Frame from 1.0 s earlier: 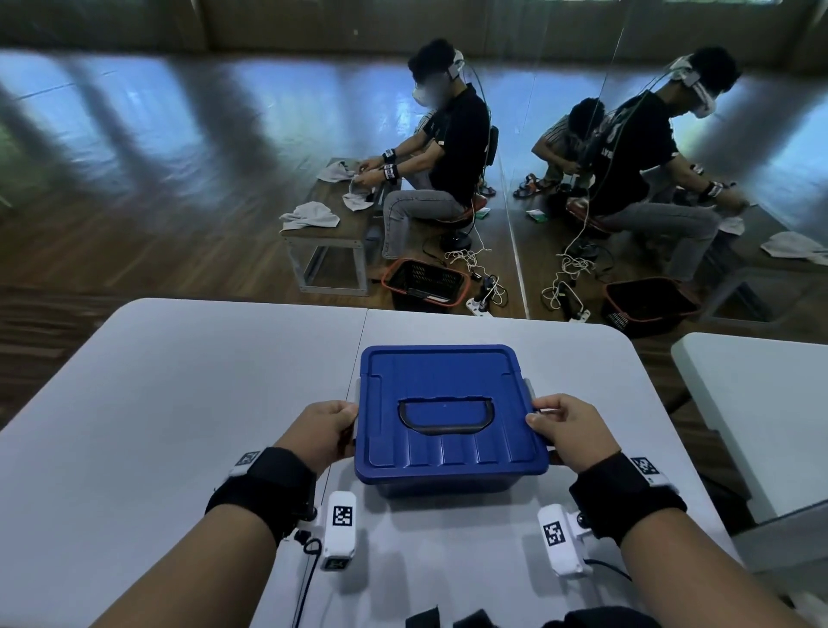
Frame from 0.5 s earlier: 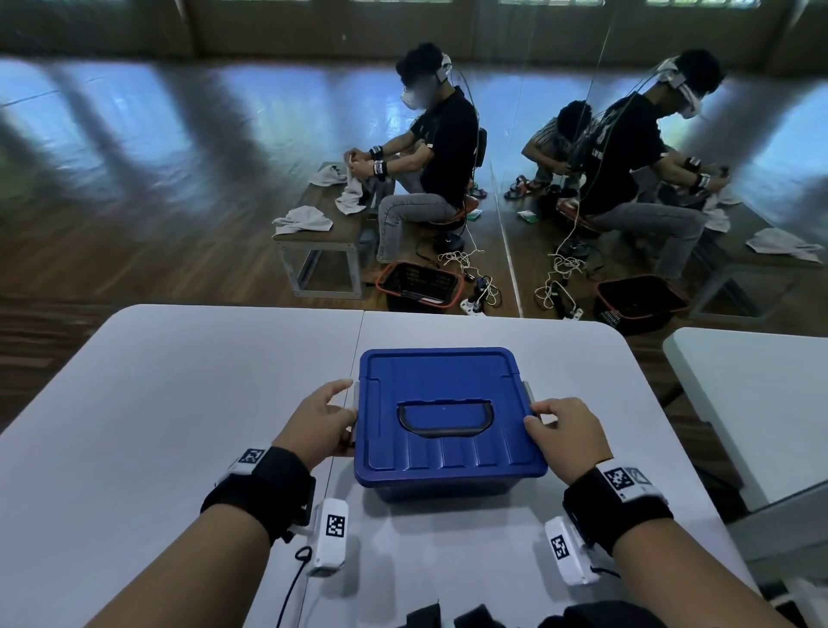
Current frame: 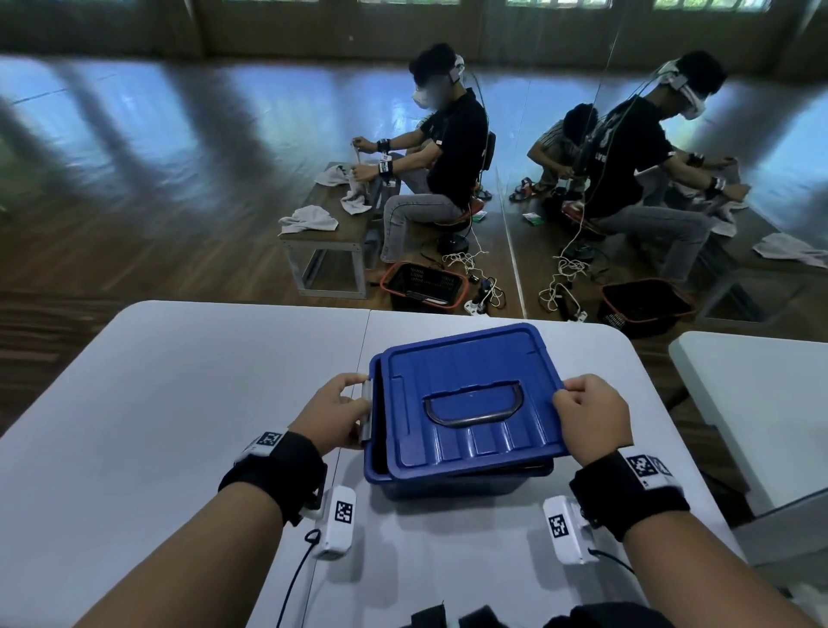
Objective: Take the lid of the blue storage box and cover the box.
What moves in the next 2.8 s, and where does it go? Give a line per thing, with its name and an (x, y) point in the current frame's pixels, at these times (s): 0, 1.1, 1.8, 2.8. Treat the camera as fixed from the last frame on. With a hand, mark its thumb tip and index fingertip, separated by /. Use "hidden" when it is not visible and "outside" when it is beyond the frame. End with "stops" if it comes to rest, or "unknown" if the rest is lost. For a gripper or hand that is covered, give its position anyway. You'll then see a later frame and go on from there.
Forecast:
blue box lid with black handle: (471, 400) (451, 410) stops
left hand: (371, 404)/(373, 383) (375, 395)/(361, 378) (379, 404)/(377, 400) (336, 436)/(342, 450)
right hand: (563, 393)/(561, 395) (533, 416)/(547, 398) (532, 421)/(535, 413) (554, 454)/(545, 468)

